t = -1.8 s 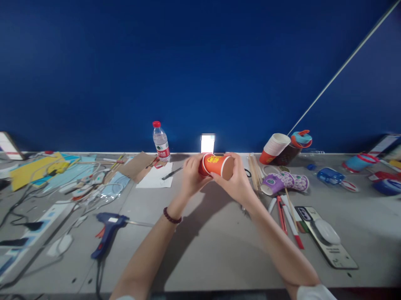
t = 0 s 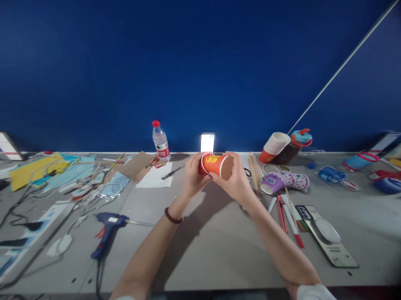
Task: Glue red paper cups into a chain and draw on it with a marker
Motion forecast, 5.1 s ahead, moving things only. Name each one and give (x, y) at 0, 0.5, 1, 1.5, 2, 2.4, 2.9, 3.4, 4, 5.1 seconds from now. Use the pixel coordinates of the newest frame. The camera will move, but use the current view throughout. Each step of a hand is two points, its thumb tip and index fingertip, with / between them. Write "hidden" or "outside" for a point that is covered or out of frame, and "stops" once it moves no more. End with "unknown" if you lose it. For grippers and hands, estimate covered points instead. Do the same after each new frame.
chain of red paper cups: (214, 166) (214, 165) (213, 165) (211, 172) (211, 172) (210, 171) (210, 172) (210, 172) (211, 174) (208, 165)
left hand: (215, 171)/(208, 156) (215, 171)/(208, 155) (212, 171)/(212, 155) (209, 164)/(214, 166) (208, 165)/(214, 165) (207, 165)/(211, 163) (206, 166)/(210, 164) (204, 160)/(212, 164) (205, 164)/(209, 168) (206, 167)/(207, 165)
right hand: (213, 174)/(224, 155) (213, 174)/(224, 155) (227, 165)/(230, 144) (223, 169)/(222, 151) (221, 173)/(221, 149) (221, 172)/(222, 146) (219, 172)/(222, 147) (225, 165)/(221, 148) (226, 166)/(217, 156) (279, 285)/(230, 275)

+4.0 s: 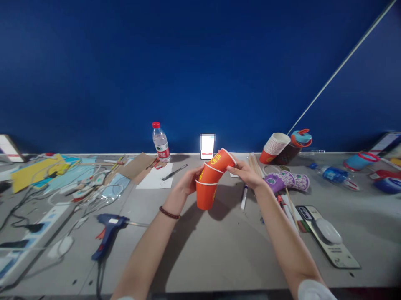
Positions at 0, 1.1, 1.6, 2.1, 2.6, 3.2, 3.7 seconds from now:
chain of red paper cups: (211, 175) (208, 166) (211, 176) (209, 176) (211, 179) stops
left hand: (205, 165)/(209, 169) (206, 168)/(207, 166) (212, 173)/(209, 178) (209, 173)/(205, 177) (206, 169)/(201, 167) (209, 175)/(210, 170) (216, 198)/(216, 182)
right hand: (227, 167)/(217, 156) (279, 285)/(230, 275) unknown

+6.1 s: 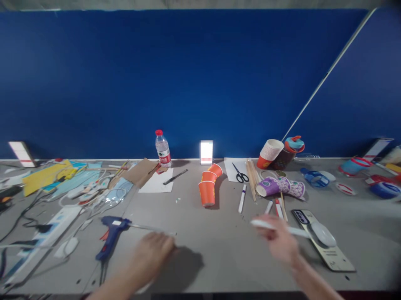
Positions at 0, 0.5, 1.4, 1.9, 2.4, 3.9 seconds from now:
white marker with green end: (280, 228) (234, 198) (226, 201) (228, 202) (228, 205) (225, 207)
left hand: (174, 250)/(168, 254) (192, 192)/(191, 193) (211, 195)/(201, 183) (206, 196)/(203, 188) (206, 198)/(203, 191) (203, 191)/(207, 191)
right hand: (276, 217)/(276, 232) (222, 189)/(222, 189) (216, 193)/(219, 194) (219, 197)/(220, 198) (218, 199)/(218, 200) (216, 203)/(217, 204)

